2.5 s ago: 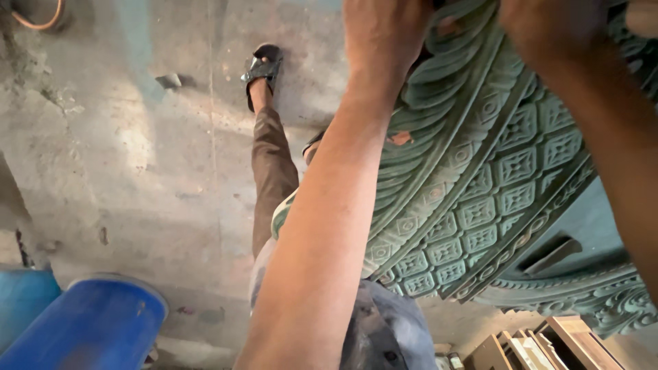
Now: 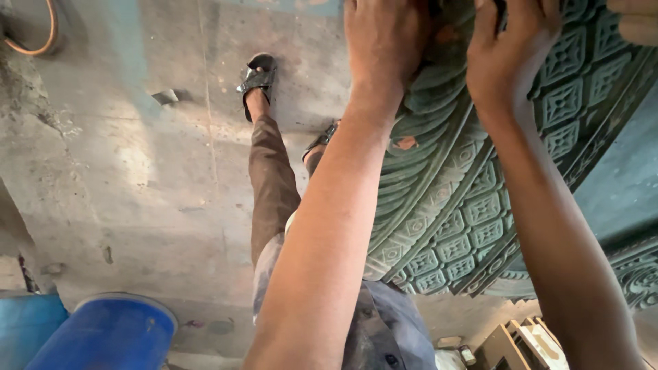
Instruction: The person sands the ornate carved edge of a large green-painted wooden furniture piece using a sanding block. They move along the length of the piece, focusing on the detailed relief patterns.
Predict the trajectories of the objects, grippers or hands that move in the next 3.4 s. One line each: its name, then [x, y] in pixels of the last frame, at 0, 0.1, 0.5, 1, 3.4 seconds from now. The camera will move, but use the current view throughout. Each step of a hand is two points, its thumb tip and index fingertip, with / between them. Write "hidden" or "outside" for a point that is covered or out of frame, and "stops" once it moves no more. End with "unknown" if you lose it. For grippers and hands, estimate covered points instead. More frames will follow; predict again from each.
right hand: [491, 2]/outside outside outside/[479, 1] unknown

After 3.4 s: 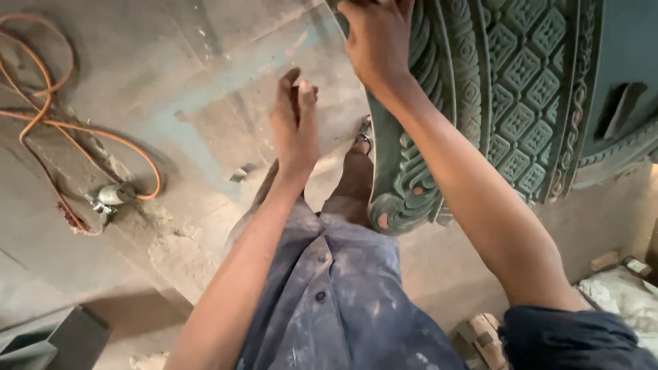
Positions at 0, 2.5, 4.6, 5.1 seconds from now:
left hand: [305, 87]/[299, 72] [410, 76]/[406, 42] unknown
right hand: [357, 16]/[352, 9] [448, 85]/[484, 75] stops

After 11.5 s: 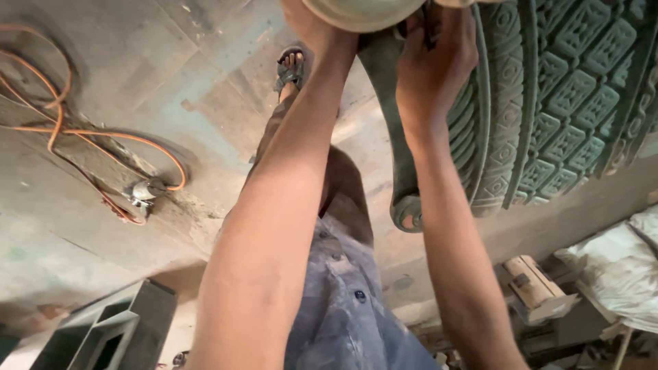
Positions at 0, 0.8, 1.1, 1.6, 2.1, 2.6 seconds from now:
small grey sanding piece: [429, 28] [330, 87] [354, 58] [351, 66] hidden hidden
right hand: [425, 19]/outside [370, 39]/[384, 12] [366, 61]/[370, 43] [366, 54]/[369, 22] [388, 8]/outside outside

